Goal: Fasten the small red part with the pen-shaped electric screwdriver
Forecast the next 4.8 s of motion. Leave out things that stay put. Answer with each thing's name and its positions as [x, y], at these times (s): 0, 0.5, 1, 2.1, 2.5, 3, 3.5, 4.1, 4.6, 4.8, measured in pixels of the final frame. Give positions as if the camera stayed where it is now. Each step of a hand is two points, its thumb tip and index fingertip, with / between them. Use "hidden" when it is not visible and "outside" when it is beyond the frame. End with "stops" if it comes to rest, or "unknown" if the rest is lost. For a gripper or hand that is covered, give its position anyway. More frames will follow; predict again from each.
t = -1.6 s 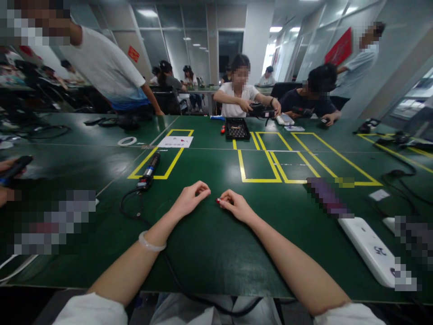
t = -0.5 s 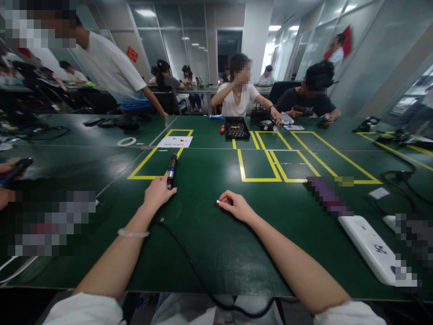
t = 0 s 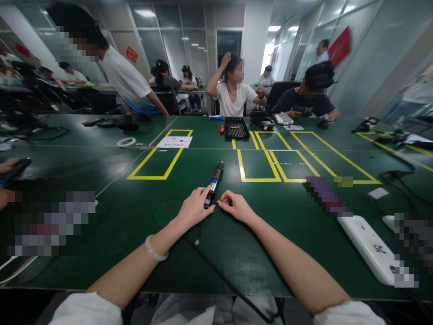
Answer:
black pen-shaped electric screwdriver: [214, 183] [218, 186] [218, 186] [186, 171] [151, 167] [145, 169] stops
left hand: [212, 205]/[212, 187] [216, 208]/[216, 188] [216, 208]/[217, 189] [188, 186]/[182, 175] [155, 180]/[146, 174] [148, 177]/[143, 177] [214, 203]/[214, 198] [218, 205]/[218, 205] [218, 201]/[218, 201] [219, 204]/[219, 201]

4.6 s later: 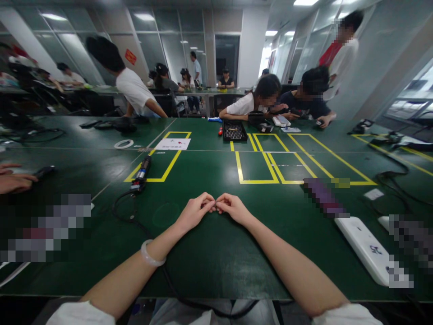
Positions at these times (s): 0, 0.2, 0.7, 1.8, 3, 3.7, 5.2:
black pen-shaped electric screwdriver: [141, 173] [141, 173] [141, 173] [192, 179] [217, 186] [182, 173] [147, 172]
left hand: [216, 204]/[216, 203] [217, 207]/[217, 204] [180, 183]/[177, 176] [195, 195]/[189, 184] [217, 207]/[214, 193] [183, 189]/[177, 179] [216, 204]/[215, 204]

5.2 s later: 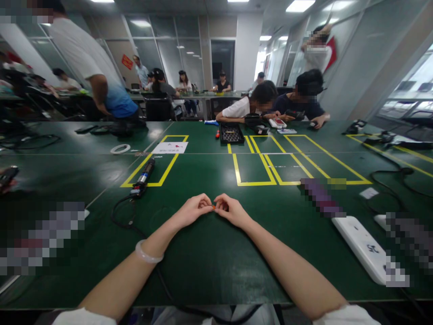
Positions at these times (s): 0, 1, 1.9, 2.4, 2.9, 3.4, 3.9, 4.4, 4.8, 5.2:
black pen-shaped electric screwdriver: [144, 177] [144, 177] [148, 176] [184, 182] [207, 191] [211, 192] [208, 189] [161, 179] [147, 176] [145, 179]
left hand: [213, 208]/[212, 208] [215, 208]/[214, 208] [154, 190]/[144, 187] [189, 199]/[181, 191] [210, 213]/[207, 196] [212, 215]/[212, 197] [208, 210]/[207, 193] [162, 195]/[156, 183] [145, 191]/[138, 185] [170, 187]/[170, 186]

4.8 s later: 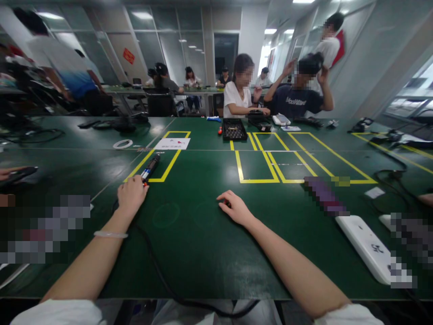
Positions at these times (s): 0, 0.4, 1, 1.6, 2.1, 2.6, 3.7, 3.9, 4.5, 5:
black pen-shaped electric screwdriver: [150, 171] [148, 173] [148, 173] [148, 173] [148, 173] [148, 172] [215, 189] [215, 190] [216, 190] [216, 185]
left hand: [148, 185]/[141, 180] [173, 182]/[173, 182] [217, 202]/[220, 191] [218, 203]/[219, 202] [168, 181]/[156, 172] [150, 188]/[141, 178] [213, 211]/[214, 191] [213, 211]/[214, 191] [216, 210]/[215, 192] [212, 204]/[210, 190]

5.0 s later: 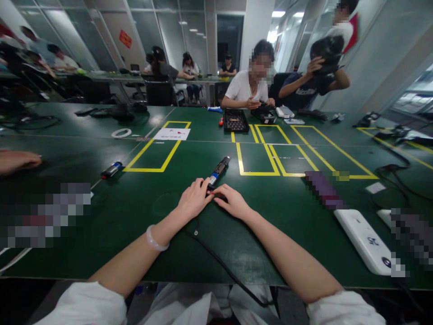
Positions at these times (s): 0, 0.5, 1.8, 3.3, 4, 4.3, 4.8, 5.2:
black pen-shaped electric screwdriver: [216, 175] [176, 164] [154, 163] [154, 163] [156, 161] [159, 162] [204, 173] [218, 179]
small red part: hidden hidden [200, 181] [215, 194] [215, 196] [215, 197] [215, 193] [219, 195]
left hand: [212, 194]/[210, 180] [177, 177]/[171, 169] [198, 183]/[200, 181] [215, 195]/[216, 194] [158, 177]/[150, 170] [165, 178]/[156, 170] [205, 191]/[201, 178] [217, 200]/[216, 183]

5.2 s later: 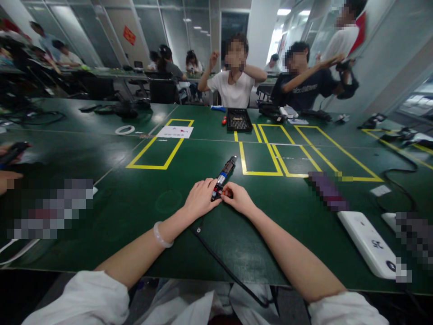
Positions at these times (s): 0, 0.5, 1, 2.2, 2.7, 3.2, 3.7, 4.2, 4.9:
black pen-shaped electric screwdriver: [223, 178] [223, 176] [194, 163] [154, 159] [154, 159] [154, 159] [154, 159] [154, 157] [212, 170]
left hand: [220, 199]/[219, 182] [220, 194]/[220, 179] [193, 178]/[190, 166] [188, 172]/[189, 171] [219, 197]/[223, 187] [220, 193]/[222, 190] [208, 182]/[208, 177] [155, 174]/[148, 165] [207, 191]/[206, 177]

